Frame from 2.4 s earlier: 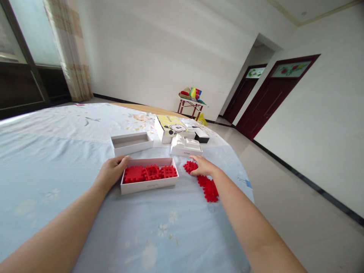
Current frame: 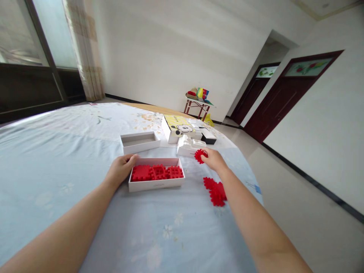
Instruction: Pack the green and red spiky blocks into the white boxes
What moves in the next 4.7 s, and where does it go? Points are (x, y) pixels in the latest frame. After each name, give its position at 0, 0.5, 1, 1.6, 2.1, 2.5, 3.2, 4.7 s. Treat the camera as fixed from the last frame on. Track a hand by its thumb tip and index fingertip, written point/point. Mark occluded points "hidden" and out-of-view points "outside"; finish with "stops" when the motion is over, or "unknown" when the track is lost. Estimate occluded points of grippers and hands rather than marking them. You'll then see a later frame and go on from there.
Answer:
red spiky block stack: (200, 156) (150, 158) (146, 161) stops
red spiky block stack: (216, 190) (216, 190) (216, 190) (216, 190) (216, 190) (219, 189) (202, 176) (200, 171)
red spiky block stack: (218, 200) (218, 200) (218, 200) (218, 200) (218, 200) (218, 200) (217, 196) (206, 180)
right hand: (201, 157)/(199, 152) (151, 162)/(143, 156) (176, 151)/(172, 146) (217, 173)/(220, 166) (219, 179)/(221, 167) (217, 200)/(215, 179) (212, 194)/(216, 180) (202, 172)/(204, 159)

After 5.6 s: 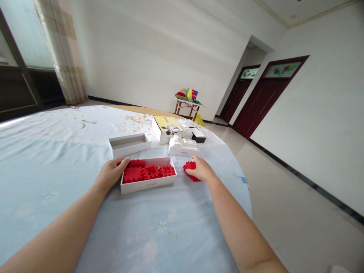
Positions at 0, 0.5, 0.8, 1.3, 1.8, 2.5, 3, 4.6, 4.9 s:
red spiky block stack: (190, 167) (189, 165) (180, 167) (184, 166) (185, 167) (156, 159) (155, 161) (152, 162) (152, 162)
right hand: (188, 171)/(192, 159) (188, 170)/(188, 161) (180, 171)/(178, 163) (184, 165)/(182, 161) (184, 167)/(183, 161) (156, 163)/(152, 157) (162, 161)/(159, 157) (193, 168)/(196, 165) (194, 168)/(195, 163)

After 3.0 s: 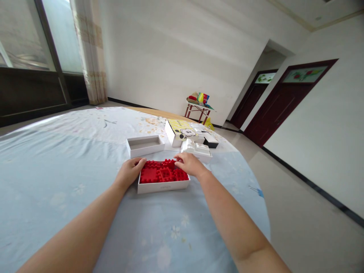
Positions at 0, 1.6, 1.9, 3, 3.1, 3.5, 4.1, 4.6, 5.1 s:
red spiky block stack: hidden (208, 177) (208, 178) (202, 174) (203, 174) (204, 176) (207, 169) stops
right hand: (176, 164)/(173, 160) (206, 174)/(208, 170) (206, 174)/(207, 168) (203, 181)/(198, 165) (202, 181)/(198, 164) (203, 183)/(200, 168) (204, 174)/(205, 163) (209, 165)/(205, 166) (209, 171)/(207, 166)

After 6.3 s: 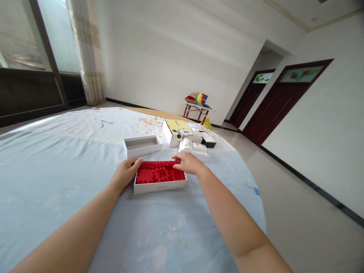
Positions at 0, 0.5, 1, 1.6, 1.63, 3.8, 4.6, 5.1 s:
white box lid with printed label: (143, 146) (143, 146) (143, 146) (143, 146) (143, 146) (143, 146) (162, 147) (167, 153)
left hand: (143, 161)/(143, 168) (143, 161)/(143, 169) (144, 161)/(142, 170) (144, 161)/(143, 169) (144, 161)/(143, 169) (123, 151)/(119, 156) (142, 148)/(136, 128) (149, 150)/(146, 136)
right hand: (175, 166)/(171, 160) (178, 164)/(175, 162) (180, 166)/(178, 166) (179, 162)/(177, 162) (179, 162)/(177, 161) (185, 163)/(182, 163) (193, 147)/(184, 146) (189, 156)/(182, 148)

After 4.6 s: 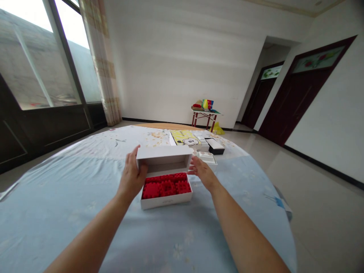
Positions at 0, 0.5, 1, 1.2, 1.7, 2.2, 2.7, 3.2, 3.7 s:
white box base: (166, 191) (166, 191) (166, 191) (166, 191) (166, 191) (165, 202) (168, 199) (163, 189) (154, 154)
white box lid with printed label: (164, 160) (169, 166) (167, 177) (167, 177) (167, 180) (167, 181) (167, 181) (161, 174) (150, 146)
left hand: (145, 164)/(139, 145) (150, 165)/(149, 151) (152, 188)/(154, 160) (151, 192)/(150, 160) (151, 196)/(150, 163) (150, 200)/(150, 164) (148, 200)/(146, 165) (146, 189)/(139, 160) (153, 158)/(129, 147)
right hand: (195, 158)/(187, 156) (191, 167)/(184, 159) (187, 190)/(181, 166) (187, 192)/(180, 167) (187, 194)/(180, 170) (188, 197)/(180, 169) (212, 163)/(212, 156) (213, 170)/(214, 162) (212, 171)/(214, 161)

